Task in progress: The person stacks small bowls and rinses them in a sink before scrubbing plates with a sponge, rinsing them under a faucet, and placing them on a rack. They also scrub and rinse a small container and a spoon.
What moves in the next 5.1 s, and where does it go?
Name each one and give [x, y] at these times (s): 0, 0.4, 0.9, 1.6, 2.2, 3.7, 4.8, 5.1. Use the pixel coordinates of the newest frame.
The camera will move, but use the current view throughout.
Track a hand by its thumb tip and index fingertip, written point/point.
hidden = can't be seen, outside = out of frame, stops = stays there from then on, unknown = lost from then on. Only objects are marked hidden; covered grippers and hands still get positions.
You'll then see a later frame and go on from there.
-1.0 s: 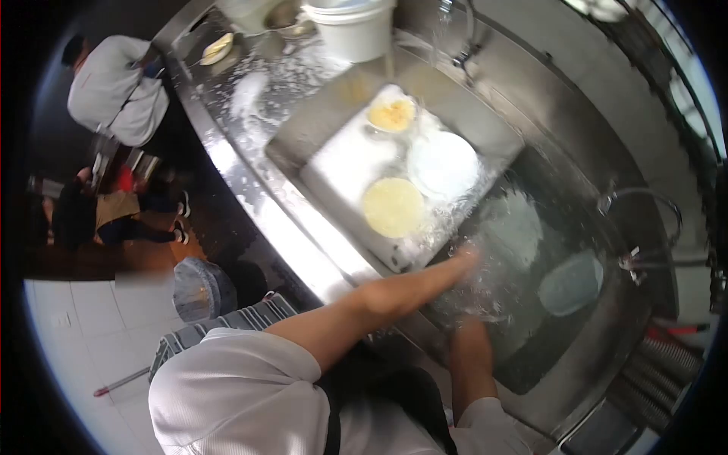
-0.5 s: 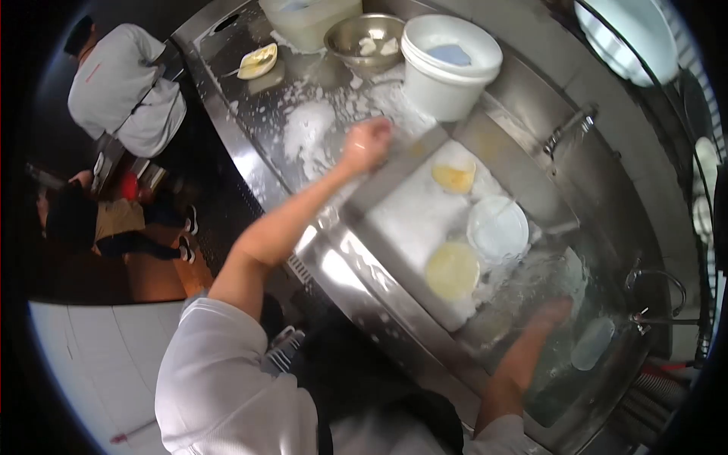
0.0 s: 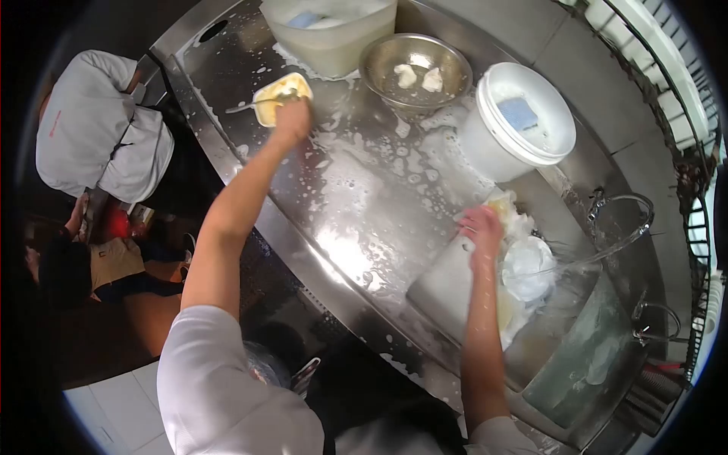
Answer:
small square white dish with yellow residue: [281, 98] [397, 176] [554, 283] [497, 214] stops
metal spoon: [260, 104] [396, 167] [553, 270] hidden hidden hidden hidden hidden
round white plate: [529, 268] [529, 268] [529, 268] [529, 268] [529, 269] [549, 278] [440, 197] [440, 197]
round white plate: [506, 307] [506, 307] [506, 307] [506, 307] [506, 307] [506, 307] [506, 307] [526, 284]
blue-green scouring sponge: [518, 114] [518, 114] [518, 114] [518, 114] [527, 115] [505, 268] [445, 274] [465, 289]
left hand: [304, 115]/[303, 110] [372, 167]/[370, 159] [524, 260]/[522, 258] [323, 56]/[320, 54] [526, 144]/[529, 134] [525, 266]/[514, 255] [452, 266]/[459, 266] [482, 286]/[481, 284]
right hand: [479, 211]/[478, 208] [420, 183]/[419, 182] [547, 299]/[542, 295] [504, 249]/[501, 247] [520, 291]/[521, 301] [551, 299]/[546, 291] [491, 244]/[479, 249] [519, 290]/[520, 297]

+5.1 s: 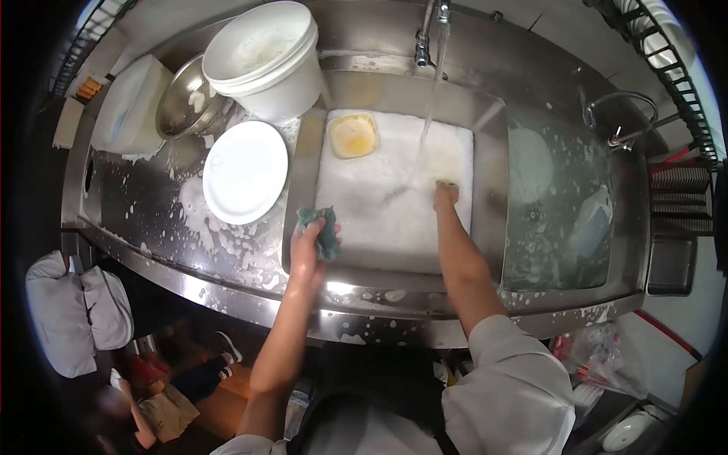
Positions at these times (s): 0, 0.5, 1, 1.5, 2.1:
round white plate: [439, 173] [426, 153] [411, 159] [423, 186] [421, 152]
blue-green scouring sponge: [321, 231] [350, 225] [410, 181] [399, 145] [386, 184]
left hand: [321, 220]/[325, 217] [357, 217]/[354, 212] [408, 180]/[404, 162] [404, 162]/[404, 145] [387, 166]/[381, 162]
right hand: [437, 183]/[447, 187] [437, 179]/[441, 183] [435, 169]/[430, 171] [459, 169]/[446, 183] [445, 168]/[439, 167]

